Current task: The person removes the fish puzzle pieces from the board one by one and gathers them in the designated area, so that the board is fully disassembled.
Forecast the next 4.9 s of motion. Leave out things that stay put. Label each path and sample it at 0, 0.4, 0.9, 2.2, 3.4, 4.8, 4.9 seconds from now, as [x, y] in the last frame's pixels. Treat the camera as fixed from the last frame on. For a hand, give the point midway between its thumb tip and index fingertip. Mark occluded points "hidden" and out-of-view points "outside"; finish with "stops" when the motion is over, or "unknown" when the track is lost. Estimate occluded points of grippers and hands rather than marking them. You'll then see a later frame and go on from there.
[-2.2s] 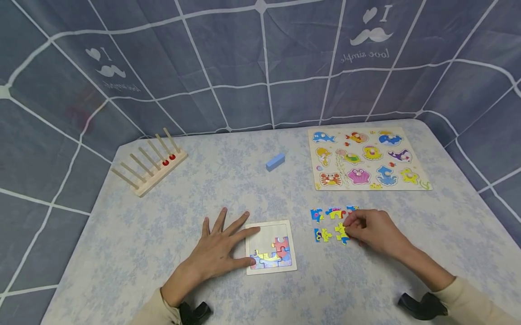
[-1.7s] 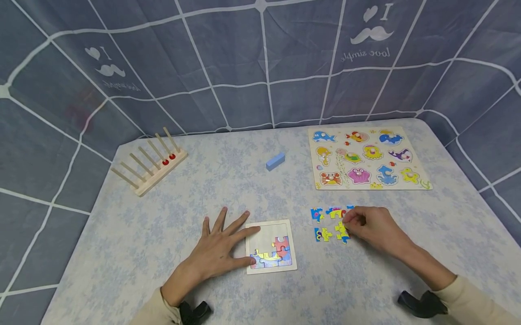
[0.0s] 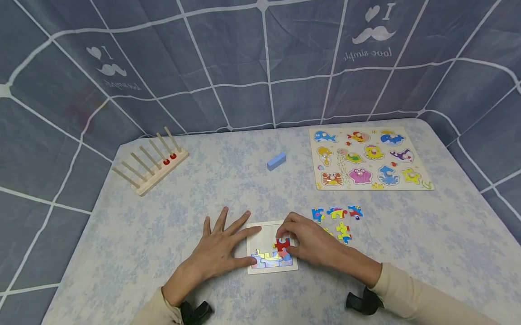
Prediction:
red jigsaw piece: [282, 245] [283, 246] [282, 246] [361, 231] stops
right hand: [279, 246] [278, 249] [279, 247] [358, 230] [359, 217] [261, 260] [261, 260]

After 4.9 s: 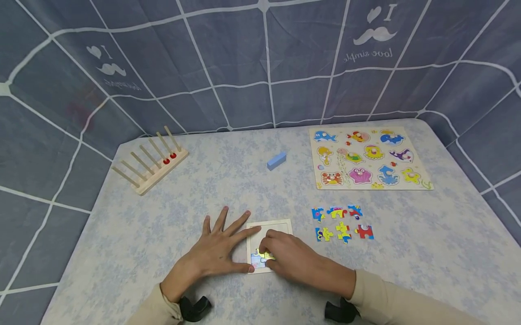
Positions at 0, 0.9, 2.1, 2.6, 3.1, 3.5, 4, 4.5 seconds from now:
blue corner jigsaw piece with yellow tab: [257, 260] [257, 260] [319, 258] [329, 258] [328, 257] [330, 255] stops
right hand: [261, 260] [259, 260] [320, 257] [331, 257] [332, 255] [313, 249] [275, 257] [273, 258]

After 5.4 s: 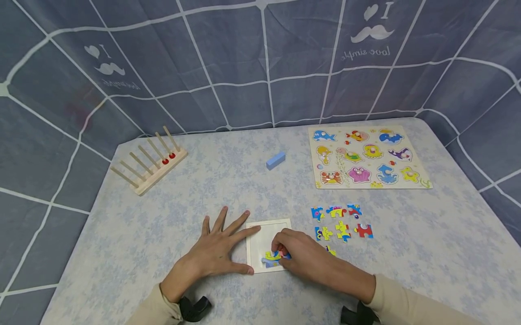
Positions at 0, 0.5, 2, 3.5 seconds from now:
yellow and blue edge jigsaw piece: [272, 259] [283, 261] [351, 255] [354, 253]
right hand: [274, 258] [286, 257] [353, 249] [283, 252]

